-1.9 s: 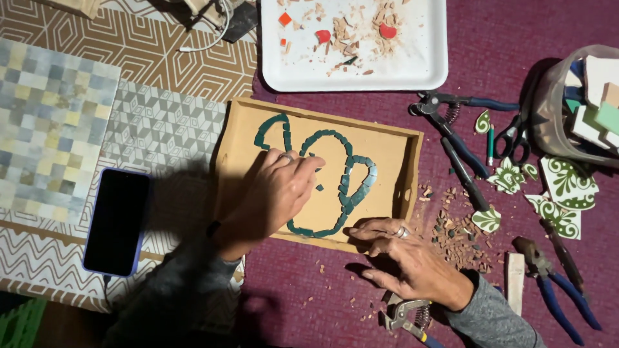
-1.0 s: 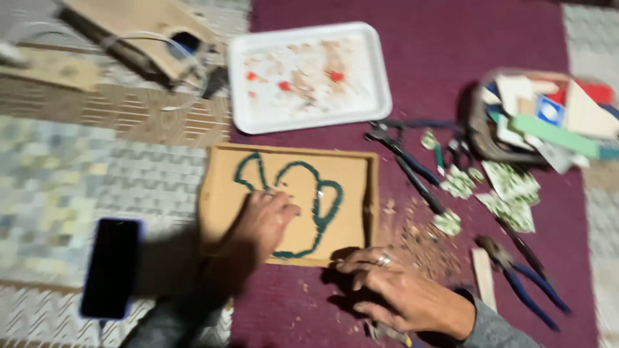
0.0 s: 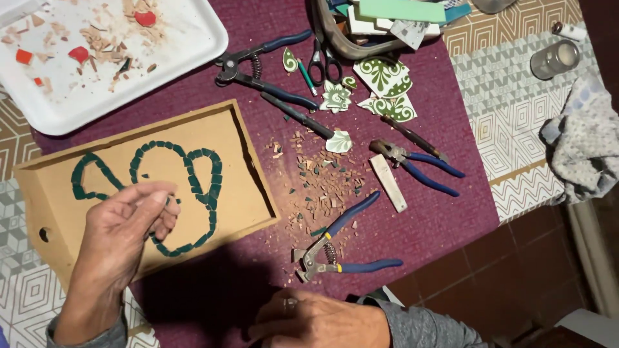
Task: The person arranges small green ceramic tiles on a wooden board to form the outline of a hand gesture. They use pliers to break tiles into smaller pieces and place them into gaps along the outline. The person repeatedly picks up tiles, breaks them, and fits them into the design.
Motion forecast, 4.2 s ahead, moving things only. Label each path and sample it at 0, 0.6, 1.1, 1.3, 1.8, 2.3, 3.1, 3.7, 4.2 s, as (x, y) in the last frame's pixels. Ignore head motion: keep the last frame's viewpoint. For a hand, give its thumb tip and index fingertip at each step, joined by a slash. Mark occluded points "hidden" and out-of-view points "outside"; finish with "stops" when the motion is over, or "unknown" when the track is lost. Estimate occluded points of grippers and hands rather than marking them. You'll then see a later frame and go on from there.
small triangular green tile piece: hidden (170, 204) (172, 205) (170, 206) (165, 206) (71, 218) (130, 216) (163, 214) (163, 214)
left hand: (160, 196)/(172, 189) (160, 201)/(174, 199) (163, 202)/(179, 201) (161, 211)/(177, 195) (171, 218)/(178, 197) (76, 228)/(82, 212) (99, 218)/(98, 216) (120, 214)/(119, 210) (153, 209)/(146, 211)
right hand: outside/(268, 344) outside outside outside outside outside/(238, 347) (177, 335)/(162, 330) (184, 329)/(183, 321) (189, 328)/(196, 318)

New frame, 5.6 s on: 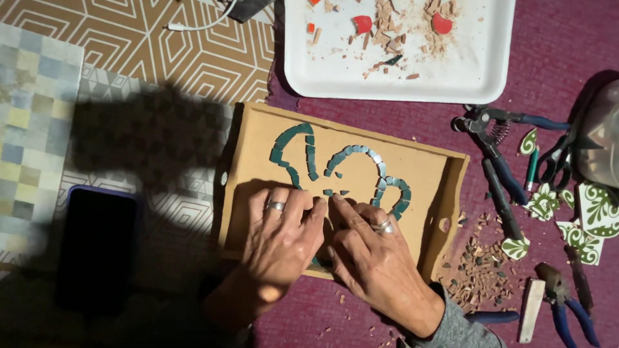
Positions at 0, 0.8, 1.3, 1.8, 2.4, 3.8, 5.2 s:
left hand: (322, 216)/(324, 197) (320, 201)/(321, 190) (318, 204)/(321, 186) (318, 206)/(321, 184) (316, 204)/(318, 184) (314, 193)/(312, 199) (323, 196)/(325, 205)
right hand: (330, 252)/(338, 235) (325, 248)/(345, 243) (323, 246)/(343, 241) (322, 248)/(340, 239) (320, 245)/(339, 237) (337, 273)/(354, 258) (371, 325)/(375, 308)

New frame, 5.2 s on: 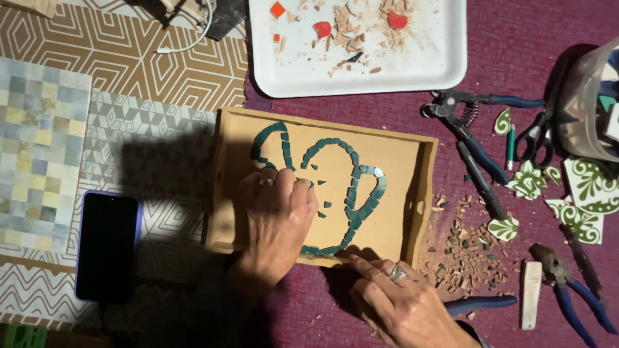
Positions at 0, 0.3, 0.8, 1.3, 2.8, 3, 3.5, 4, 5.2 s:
tile nippers with blue and yellow handles: (474, 304) (474, 304) (474, 304) (454, 320) (482, 308) (484, 313) (483, 310) (486, 317) (498, 330)
left hand: (301, 182)/(302, 189) (343, 237)/(337, 239) (398, 319)/(393, 293) outside (468, 335)/(476, 316) (464, 333)/(475, 317) (461, 327)/(479, 318) (457, 327)/(474, 321) (472, 342)/(476, 315)
right hand: (363, 305)/(364, 287) (390, 293)/(388, 277) (424, 306)/(424, 298) outside/(458, 321) outside/(514, 316) outside/(519, 317) outside/(513, 318) (506, 347)/(511, 333) outside/(507, 332)

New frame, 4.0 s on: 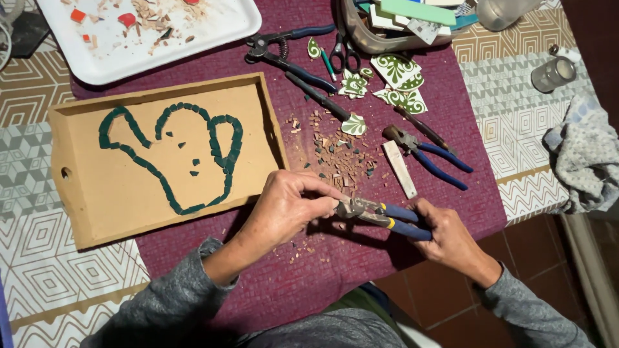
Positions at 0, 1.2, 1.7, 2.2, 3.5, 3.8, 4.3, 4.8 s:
tile nippers with blue and yellow handles: (384, 216) (386, 213) (384, 213) (355, 234) (363, 202) (363, 202) hidden hidden
small green tile piece: hidden (343, 202) (339, 199) (341, 198) hidden hidden (149, 171) (147, 169)
left hand: (331, 207)/(340, 197) (341, 209)/(340, 193) (337, 206)/(337, 189) (337, 204)/(337, 190) (135, 184)/(137, 177) (156, 182)/(155, 185) (143, 185)/(136, 171) (137, 197)/(134, 171)
right hand: (411, 231)/(408, 219) (406, 241)/(400, 216) (407, 244)/(401, 212) (374, 257)/(385, 209) (306, 267)/(298, 257) (257, 297)/(249, 289) (248, 248)/(252, 246) (199, 224)/(195, 208)

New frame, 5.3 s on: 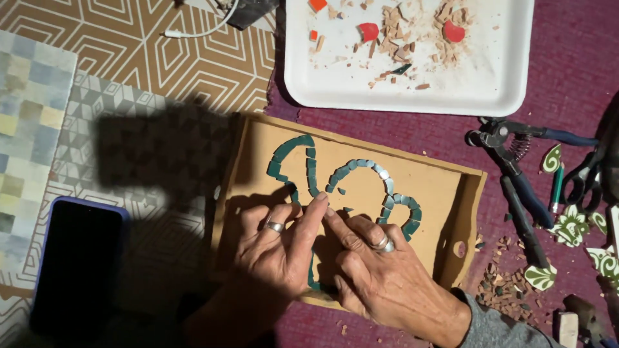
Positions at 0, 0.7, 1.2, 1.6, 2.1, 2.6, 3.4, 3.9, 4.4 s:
left hand: (322, 218)/(325, 200) (314, 214)/(322, 198) (321, 212)/(322, 199) (321, 219)/(324, 201) (319, 217)/(322, 204) (317, 218)/(322, 206) (322, 227)/(326, 215) stops
right hand: (335, 276)/(344, 260) (336, 276)/(350, 265) (335, 272)/(348, 255) (335, 269)/(346, 250) (334, 267)/(347, 249) (335, 267)/(344, 247) (336, 267)/(344, 243) stops

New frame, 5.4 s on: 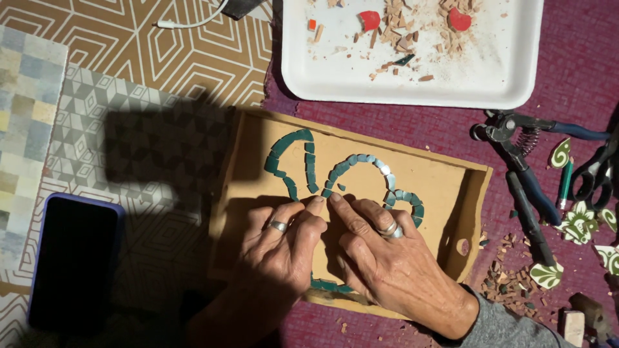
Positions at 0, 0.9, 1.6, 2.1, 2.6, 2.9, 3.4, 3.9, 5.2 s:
small squarish green tile piece: hidden (355, 233) (355, 233) (355, 233) (355, 233) (384, 260) (431, 304) outside outside
left hand: (321, 221)/(325, 224) (300, 212)/(298, 216) (236, 199)/(222, 186) (269, 215)/(281, 190) (313, 222)/(316, 218) (339, 245)/(346, 239) (353, 233)/(353, 241) (462, 347)/(466, 340) outside
right hand: (336, 259)/(343, 235) (442, 219)/(453, 220) (424, 244)/(419, 229) (359, 242)/(353, 230) (446, 229)/(439, 210) (470, 296)/(465, 274) outside/(494, 343) outside/(502, 329) outside

